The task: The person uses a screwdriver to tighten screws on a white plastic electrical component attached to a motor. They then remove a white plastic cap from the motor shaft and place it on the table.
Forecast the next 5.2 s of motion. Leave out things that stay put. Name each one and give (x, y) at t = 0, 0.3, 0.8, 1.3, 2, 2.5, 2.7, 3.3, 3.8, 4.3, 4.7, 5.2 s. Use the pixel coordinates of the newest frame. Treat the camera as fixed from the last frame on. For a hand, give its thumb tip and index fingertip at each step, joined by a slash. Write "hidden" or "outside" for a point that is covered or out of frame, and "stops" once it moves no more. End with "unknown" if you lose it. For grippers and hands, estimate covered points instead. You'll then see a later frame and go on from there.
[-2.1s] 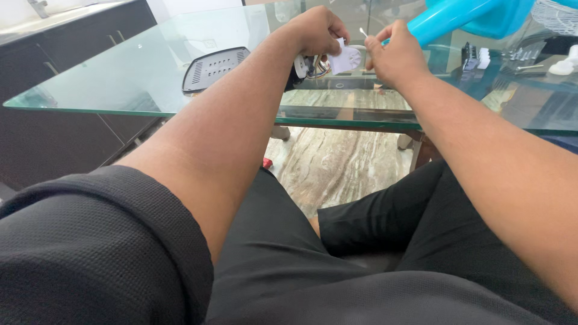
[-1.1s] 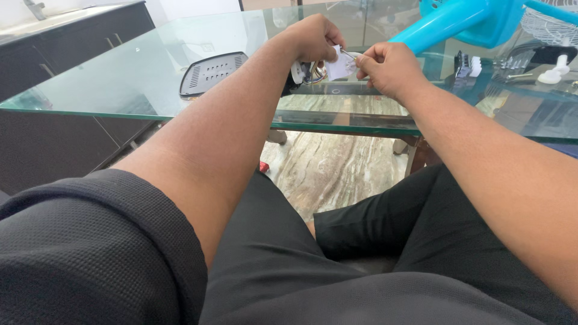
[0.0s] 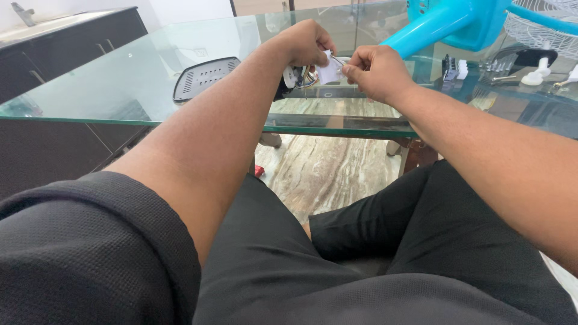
small yellow-handled screwdriver: (341, 63) (341, 63) (339, 63) (365, 47) (351, 69) (352, 67) (347, 69) (346, 70) (338, 77) (349, 75) hidden hidden
left hand: (324, 64)/(331, 55) (324, 64)/(330, 57) (323, 64)/(330, 57) (326, 66)/(332, 58) (323, 66)/(332, 56) (324, 65)/(331, 54) (321, 65)/(329, 55) (316, 53)/(328, 53) (312, 53)/(326, 53) (326, 47)/(325, 49) stops
right hand: (344, 70)/(352, 74) (343, 71)/(351, 74) (343, 72)/(353, 74) (349, 56)/(360, 59) (344, 89)/(350, 86) (346, 81)/(352, 79) (341, 88)/(347, 84) (341, 89)/(346, 85) (339, 90)/(352, 86) (357, 81)/(361, 84) (340, 82)/(342, 81) (342, 86)/(346, 88)

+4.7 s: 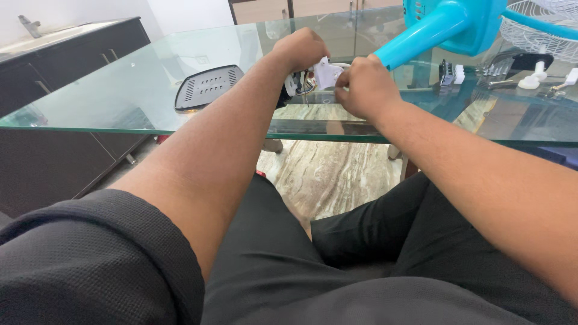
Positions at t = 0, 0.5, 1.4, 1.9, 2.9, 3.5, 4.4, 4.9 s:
right hand: (339, 89)/(341, 88) (342, 92)/(345, 94) (340, 99)/(345, 92) (342, 98)/(350, 95) (335, 63)/(336, 63) (338, 66)/(339, 68) (334, 67)/(334, 62) (340, 65)/(340, 69)

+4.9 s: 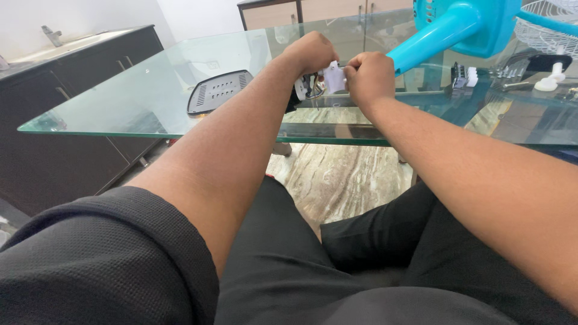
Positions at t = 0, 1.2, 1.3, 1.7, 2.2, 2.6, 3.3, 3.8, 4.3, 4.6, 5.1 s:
left hand: (326, 59)/(335, 61) (321, 64)/(333, 65) (320, 63)/(333, 64) (323, 64)/(333, 64) (327, 66)/(336, 65) (327, 63)/(335, 57) (343, 78)/(336, 56) (341, 76)/(336, 58) (338, 74)/(336, 60) stops
right hand: (345, 69)/(345, 72) (340, 69)/(345, 73) (341, 69)/(346, 73) (339, 69)/(344, 74) (337, 70)/(346, 72) (339, 71)/(344, 70) (343, 70)/(348, 69) (354, 64)/(354, 62) (357, 59)/(356, 57) (368, 62)/(370, 59) (373, 92)/(384, 91)

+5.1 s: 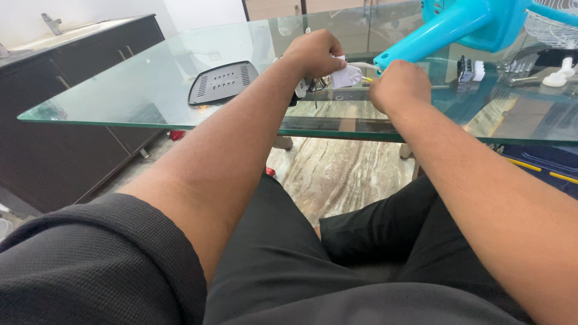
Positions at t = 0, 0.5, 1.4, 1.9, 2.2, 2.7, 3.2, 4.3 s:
small yellow-handled screwdriver: (367, 79) (366, 71) (361, 59) (357, 67) (358, 66) (365, 68) (366, 67) (368, 58)
right hand: (378, 84)/(389, 83) (380, 60)/(385, 78) (358, 67)/(363, 67) (359, 70)/(360, 70) (360, 71)/(362, 67) (358, 71)/(361, 65) (359, 69)/(362, 64) (364, 62)/(370, 58)

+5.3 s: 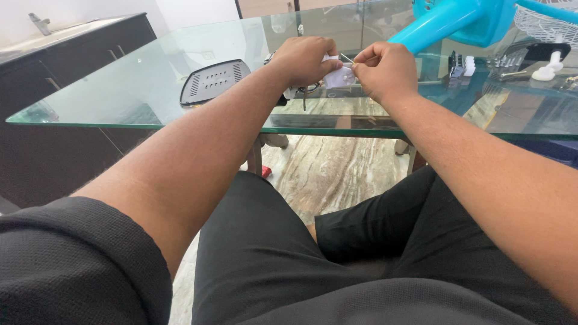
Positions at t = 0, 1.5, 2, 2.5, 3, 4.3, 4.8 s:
right hand: (354, 67)/(359, 64) (363, 65)/(358, 62) (363, 66)/(359, 63) (364, 58)/(358, 58) (360, 69)/(359, 64) stops

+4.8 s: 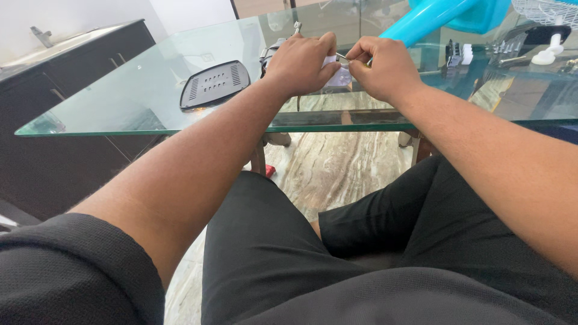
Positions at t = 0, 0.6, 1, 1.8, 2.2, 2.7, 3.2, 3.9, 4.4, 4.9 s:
small yellow-handled screwdriver: (347, 59) (349, 53) (347, 40) (333, 56) (331, 58) (328, 59) (328, 62) (329, 56) stops
fan motor with white plastic housing: (337, 77) (335, 77) (325, 73) (320, 74) (318, 74) stops
left hand: (337, 65)/(326, 53) (333, 65)/(323, 54) (330, 67)/(322, 52) (311, 56)/(307, 61) (311, 57)/(306, 62) (312, 56)/(309, 60) (311, 61)/(312, 43) (312, 60)/(312, 51) (314, 55)/(316, 50) (314, 56)/(316, 52)
right hand: (352, 65)/(353, 59) (351, 59)/(350, 53) (341, 52)/(341, 54) (325, 66)/(331, 70) (324, 69)/(329, 73) (338, 60)/(329, 60) (339, 64)/(336, 64) (340, 59)/(338, 53) stops

